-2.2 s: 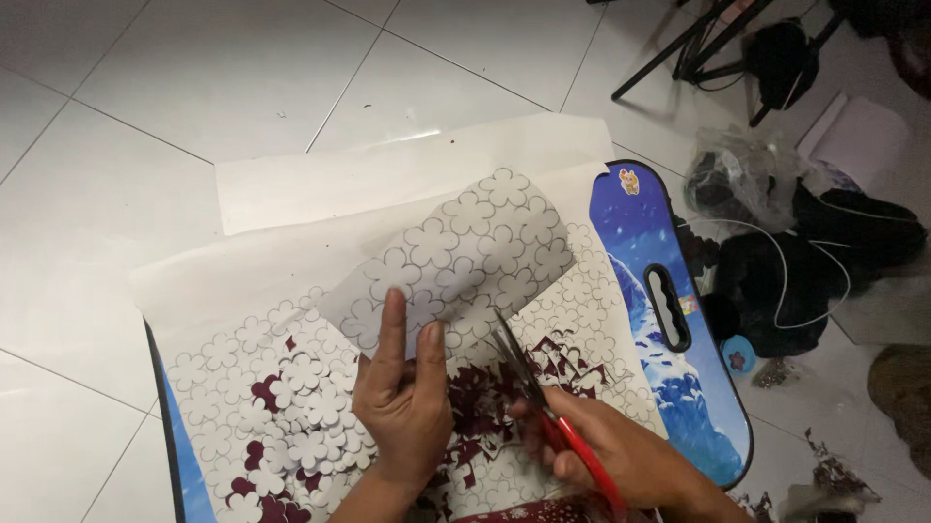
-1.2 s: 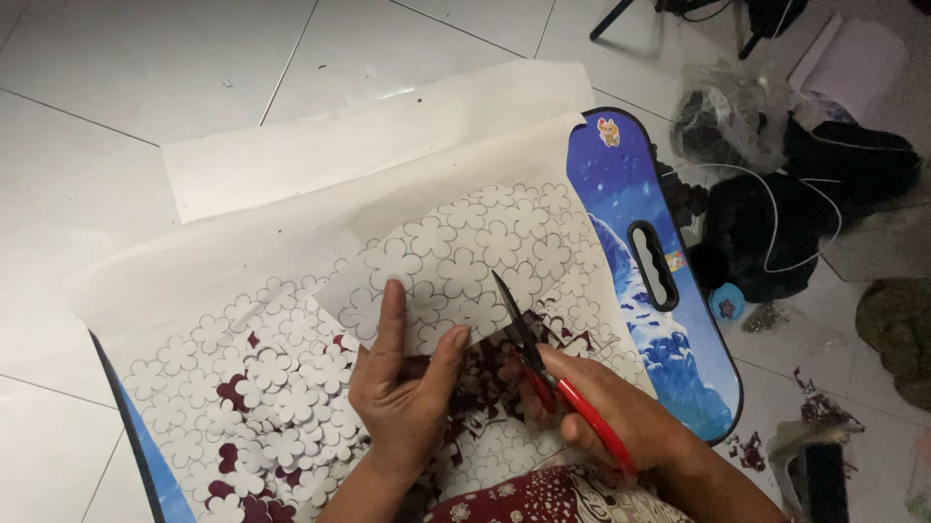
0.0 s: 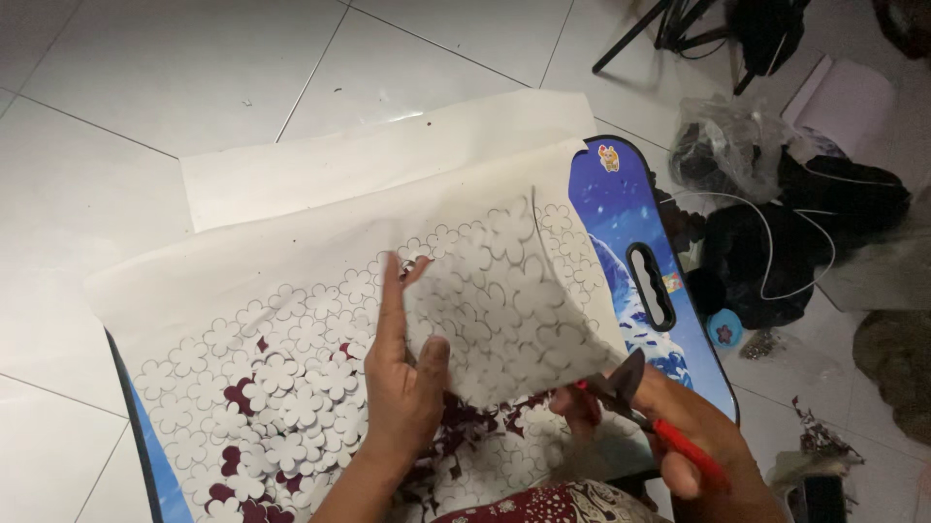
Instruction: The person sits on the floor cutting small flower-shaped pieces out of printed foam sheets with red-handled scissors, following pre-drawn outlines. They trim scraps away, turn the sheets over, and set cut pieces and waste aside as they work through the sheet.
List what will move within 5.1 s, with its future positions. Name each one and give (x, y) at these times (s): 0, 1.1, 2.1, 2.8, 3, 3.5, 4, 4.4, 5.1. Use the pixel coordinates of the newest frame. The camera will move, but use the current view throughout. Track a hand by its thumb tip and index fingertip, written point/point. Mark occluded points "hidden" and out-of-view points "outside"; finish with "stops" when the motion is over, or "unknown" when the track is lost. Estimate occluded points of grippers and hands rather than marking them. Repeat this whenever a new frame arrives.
red-handled scissors: (643, 418) (722, 283) (567, 342) (536, 392) (532, 386) (506, 347) (509, 346) (514, 344) (522, 352)
flower-printed foam sheet piece: (502, 305) (537, 269) (463, 294) (377, 234) (385, 226) (415, 238) (410, 229) (433, 243) (442, 246)
left hand: (456, 330)/(388, 273) (517, 398)/(475, 369) (456, 328)/(450, 291) (363, 318)/(360, 284) (394, 309)/(366, 258) (421, 301)/(392, 237) (419, 296)/(384, 231) (442, 310)/(400, 234) (450, 321)/(409, 246)
right hand: (682, 449)/(584, 376) (600, 328)/(607, 306) (558, 380)/(546, 364) (563, 448)/(513, 390) (562, 435)/(494, 363) (520, 395)/(507, 365) (526, 386)/(503, 368) (536, 390)/(516, 368) (557, 396)/(528, 381)

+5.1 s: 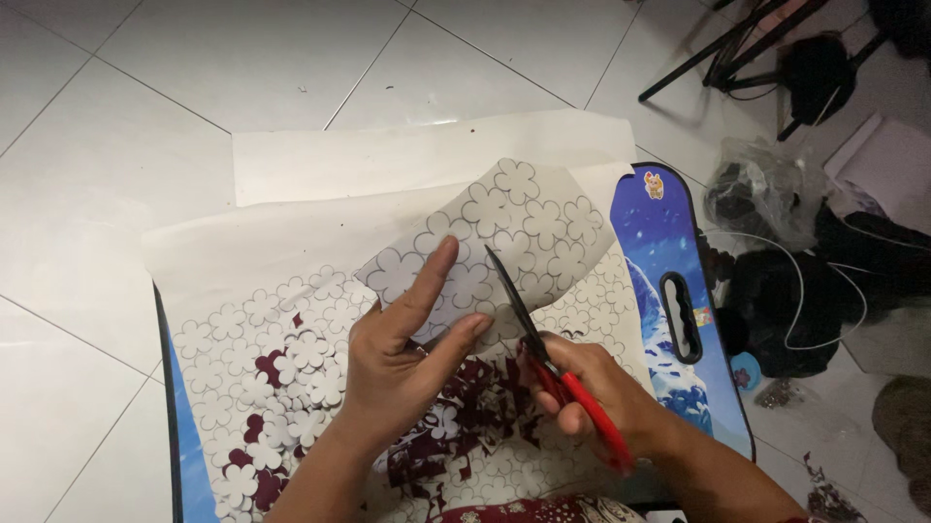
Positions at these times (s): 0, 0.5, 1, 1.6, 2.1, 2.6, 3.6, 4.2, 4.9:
red-handled scissors: (547, 365) (547, 361) (544, 354) (552, 364) (557, 369) (571, 365) (566, 359) (555, 347) (549, 350)
flower-printed foam sheet piece: (484, 250) (480, 244) (477, 241) (494, 275) (514, 301) (526, 324) (479, 330) (438, 318) (412, 235)
left hand: (482, 324)/(453, 245) (478, 317)/(446, 238) (468, 310)/(439, 239) (483, 324)/(472, 277) (506, 346)/(491, 295) (521, 366)/(513, 311) (488, 361)/(490, 307) (444, 346)/(445, 271) (417, 279)/(392, 234)
right hand: (582, 412)/(546, 396) (561, 409)/(552, 390) (545, 404)/(557, 387) (570, 402)/(518, 358) (580, 418)/(509, 360) (604, 408)/(511, 327) (594, 409)/(564, 388) (574, 400)/(575, 386) (571, 395)/(540, 363)

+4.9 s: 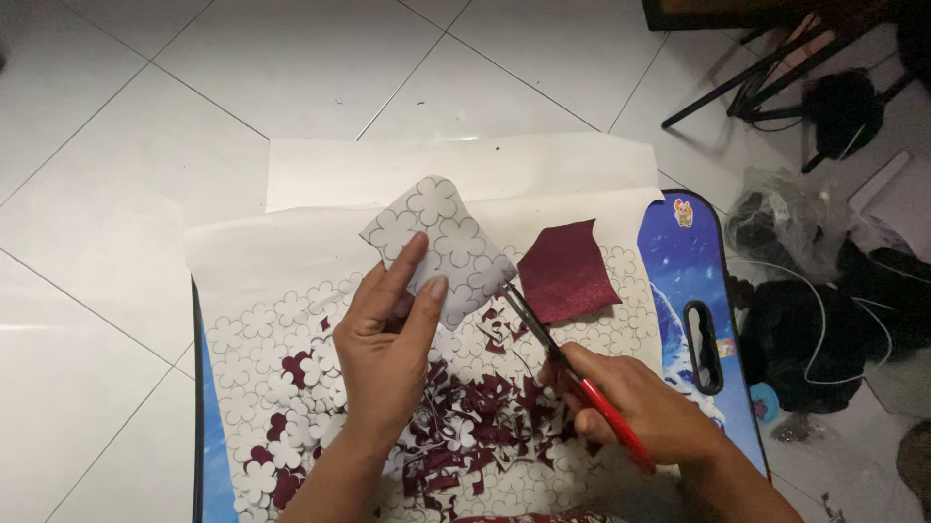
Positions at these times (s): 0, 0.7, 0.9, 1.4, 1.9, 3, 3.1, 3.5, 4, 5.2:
red-handled scissors: (567, 369) (684, 298) (692, 296) (625, 318) (551, 377) (554, 378) (554, 376) (556, 375) (562, 378) (565, 373)
flower-printed foam sheet piece: (439, 247) (557, 339) (558, 332) (474, 271) (441, 238) (477, 254) (475, 252) (471, 250) (508, 287) (540, 330)
left hand: (442, 291)/(421, 245) (526, 347)/(498, 276) (542, 362)/(510, 276) (469, 306)/(467, 266) (463, 302)/(425, 246) (496, 323)/(473, 266) (494, 322)/(471, 264) (491, 320)/(468, 262) (506, 330)/(485, 270) (528, 356)/(521, 315)
right hand: (589, 415)/(556, 382) (596, 338)/(610, 320) (596, 333)/(618, 315) (608, 372)/(579, 320) (565, 429)/(532, 378) (575, 434)/(564, 419) (574, 434)/(564, 417) (555, 429)/(571, 413) (576, 416)/(548, 397) (582, 422)/(540, 375)

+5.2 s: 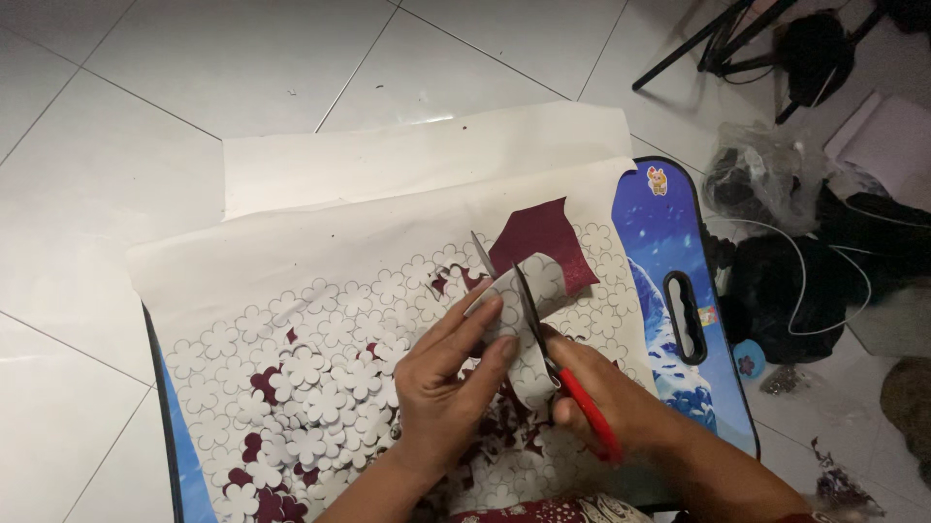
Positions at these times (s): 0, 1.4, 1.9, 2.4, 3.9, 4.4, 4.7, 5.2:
red-handled scissors: (547, 356) (554, 365) (550, 353) (542, 367) outside outside outside (801, 436)
flower-printed foam sheet piece: (516, 317) (508, 314) (505, 302) (485, 312) hidden hidden hidden hidden
maroon-backed flower-printed foam offcut: (541, 241) (541, 241) (541, 241) (541, 241) (541, 241) (541, 241) (544, 248) (524, 248)
left hand: (506, 345)/(497, 303) (502, 350)/(488, 301) (491, 340)/(471, 281) (499, 343)/(509, 326) (497, 371)/(498, 312) (492, 363)/(496, 306) (548, 338)/(555, 285) (490, 260)/(494, 229)
right hand: (564, 407)/(524, 359) (579, 406)/(514, 359) (571, 403)/(555, 388) (566, 420)/(558, 405) outside outside outside (760, 446)/(782, 427)

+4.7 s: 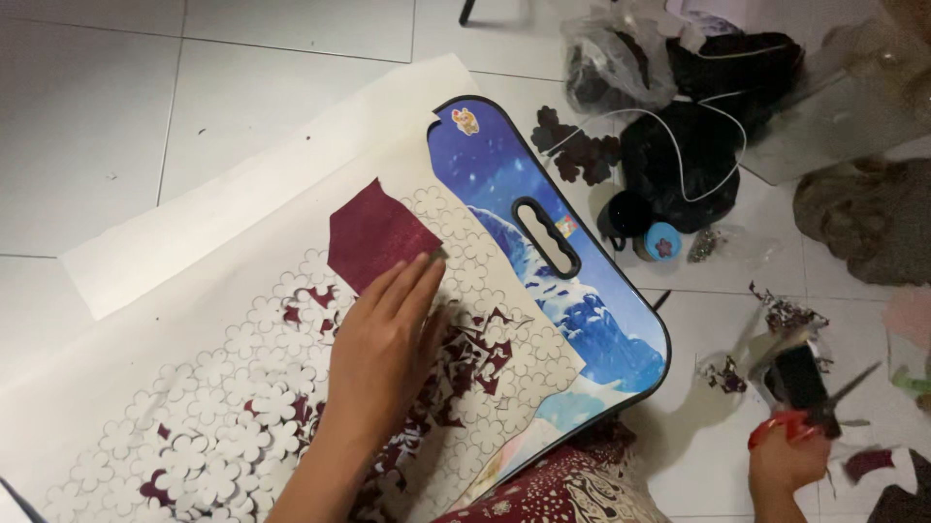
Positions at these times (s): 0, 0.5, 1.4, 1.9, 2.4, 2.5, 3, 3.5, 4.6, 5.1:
red-handled scissors: (815, 415) (709, 295) (439, 335) (457, 308) (468, 296) (472, 296) (466, 325) (436, 357) (455, 363) (467, 370)
maroon-backed flower-printed foam offcut: (378, 235) (363, 243) (238, 287) (301, 291) (327, 313) (329, 314) (250, 310) (288, 312) (314, 324) (313, 335)
left hand: (440, 311)/(423, 260) (346, 265)/(342, 232) (277, 322)/(226, 286) (342, 336)/(231, 275) (346, 338)/(225, 273) (346, 343)/(192, 281) (325, 335)/(248, 287) (354, 339)/(270, 281) (386, 355)/(301, 284) (380, 375)/(316, 296)
right hand: (775, 414)/(796, 422) (679, 318)/(693, 293) (467, 388)/(433, 350) (461, 345)/(443, 322) (466, 333)/(461, 315) (469, 332)/(466, 318) (484, 365)/(451, 322) (455, 406)/(429, 365) (482, 403)/(458, 376) (495, 421)/(498, 382)

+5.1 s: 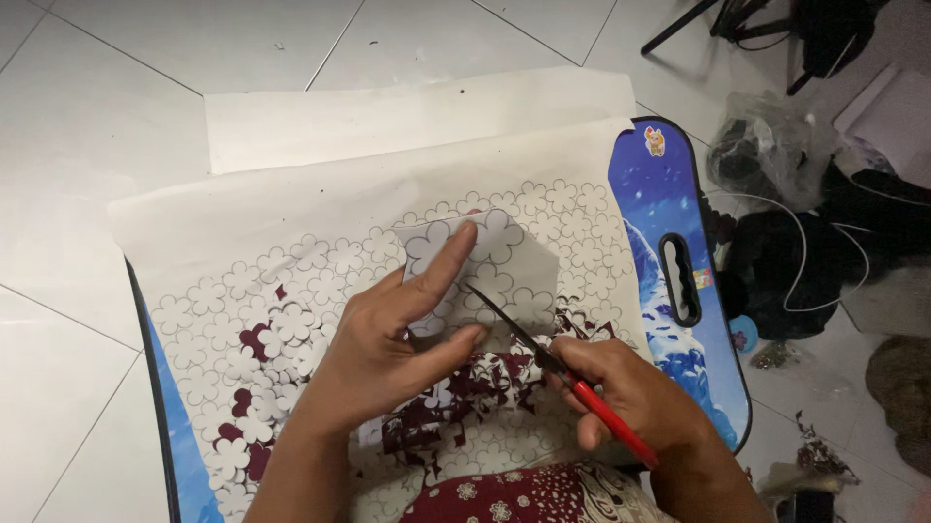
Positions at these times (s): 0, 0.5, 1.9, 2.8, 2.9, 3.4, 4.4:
red-handled scissors: (559, 369) (559, 366) (551, 351) (572, 337) (565, 343) (609, 283) (611, 307)
maroon-backed flower-printed foam offcut: (483, 272) (480, 268) (493, 275) (516, 281) (519, 293) (445, 250) (447, 236)
left hand: (489, 336)/(473, 238) (476, 311)/(464, 228) (509, 318)/(450, 251) (525, 329)/(498, 249) (518, 316)/(490, 239) (460, 284)/(439, 215) (483, 285)/(467, 269)
right hand: (594, 428)/(567, 394) (586, 425)/(573, 391) (583, 409)/(541, 387) (592, 368)/(540, 376) (577, 369)/(545, 393) (584, 325)/(606, 298) (598, 359)/(576, 310)

